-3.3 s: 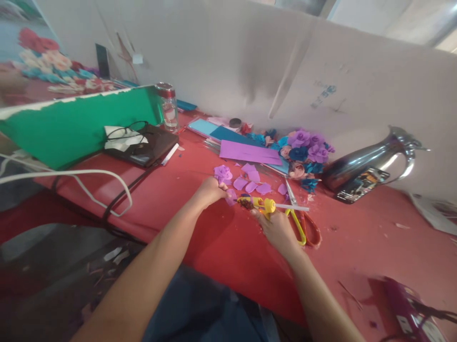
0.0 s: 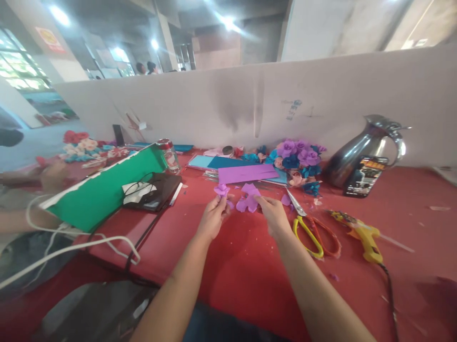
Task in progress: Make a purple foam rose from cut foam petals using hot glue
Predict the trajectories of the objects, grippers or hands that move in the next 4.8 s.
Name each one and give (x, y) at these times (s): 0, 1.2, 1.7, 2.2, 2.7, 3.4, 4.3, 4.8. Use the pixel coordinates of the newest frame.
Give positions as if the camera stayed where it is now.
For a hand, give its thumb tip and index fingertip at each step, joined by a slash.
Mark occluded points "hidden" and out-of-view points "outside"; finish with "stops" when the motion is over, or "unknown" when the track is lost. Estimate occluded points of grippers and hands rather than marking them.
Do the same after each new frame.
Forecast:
purple foam rose: (222, 191) (234, 193) stops
left hand: (226, 197)/(231, 197) (238, 205)/(234, 203) (242, 206)/(239, 208) (240, 206)/(238, 204) (238, 204)/(235, 204) stops
right hand: (256, 195)/(253, 207) (253, 195)/(253, 204) (252, 196)/(249, 204) (249, 196)/(246, 207) (245, 201)/(243, 209) (247, 201)/(241, 197) (244, 203)/(238, 201) (236, 205)/(235, 205)

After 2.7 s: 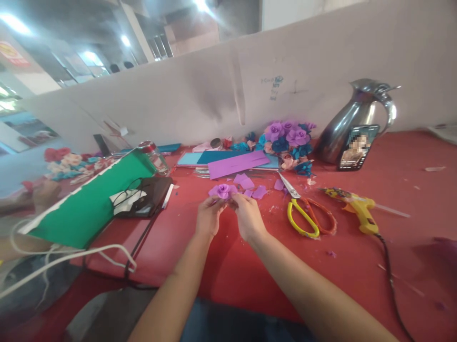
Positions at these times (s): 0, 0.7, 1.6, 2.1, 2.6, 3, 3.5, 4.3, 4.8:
right hand: (232, 194)/(231, 203) (233, 194)/(228, 191) (231, 196)/(225, 196) (224, 200)/(224, 200) (225, 199)/(223, 197) (222, 201)/(223, 201) (228, 197)/(228, 196) (230, 198)/(228, 198) (230, 199)/(232, 202)

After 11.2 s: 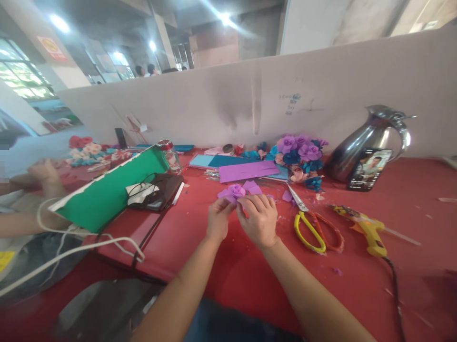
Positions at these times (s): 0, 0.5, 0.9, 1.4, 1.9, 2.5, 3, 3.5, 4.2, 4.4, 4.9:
yellow hot glue gun: (368, 227) (368, 227) (368, 227) (368, 227) (368, 227) (368, 227) (367, 222) (370, 220) (264, 207) (265, 206) (257, 212)
left hand: (237, 204)/(237, 202) (238, 204)/(239, 203) (238, 202)/(240, 198) (240, 203)/(238, 197) (239, 202)/(240, 197) (234, 199)/(234, 194) (232, 196)/(229, 196) (231, 198)/(229, 197) stops
right hand: (242, 203)/(239, 203) (242, 204)/(241, 205) (251, 192)/(246, 197) (247, 196)/(245, 198) (250, 194)/(246, 196) (258, 192)/(253, 197) (375, 231)/(371, 228) (361, 228)/(362, 231) (258, 217)/(256, 218) (260, 216)/(264, 225) (257, 220)/(257, 220)

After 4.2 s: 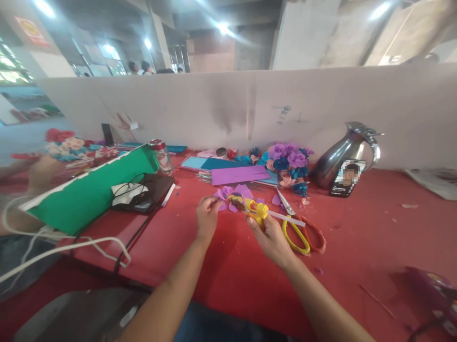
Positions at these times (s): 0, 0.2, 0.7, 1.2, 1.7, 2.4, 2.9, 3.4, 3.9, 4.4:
purple foam rose: (226, 194) (228, 193) (229, 194) (229, 195) (226, 193) (228, 192) (232, 190) (238, 193) (235, 195) (234, 195)
yellow hot glue gun: (256, 209) (257, 208) (249, 214) (246, 217) (266, 206) (343, 230) (345, 234) stops
left hand: (222, 201)/(221, 201) (222, 202)/(221, 201) (222, 202)/(224, 201) (221, 202)/(223, 200) (221, 201)/(220, 201) (223, 199)/(221, 199) (234, 201)/(231, 199) (234, 203)/(234, 202) (234, 204)/(233, 203) (234, 204)/(234, 209)
right hand: (250, 219)/(248, 221) (251, 218)/(255, 228) (248, 222)/(249, 222) (246, 225)/(248, 224) (260, 215)/(258, 224) (339, 223)/(343, 225) (232, 211)/(227, 206) (235, 211)/(233, 213) stops

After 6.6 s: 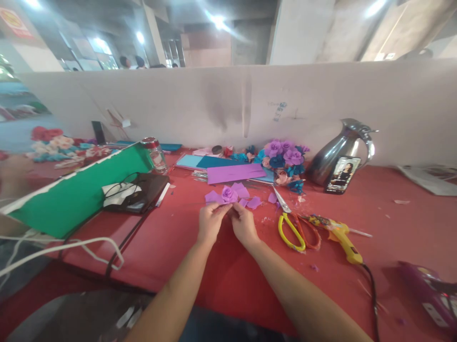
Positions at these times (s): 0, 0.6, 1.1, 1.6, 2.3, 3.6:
right hand: (232, 215)/(223, 210) (232, 214)/(223, 210) (228, 210)/(224, 212) (229, 212)/(221, 211) (231, 217)/(221, 213) (250, 199)/(252, 216)

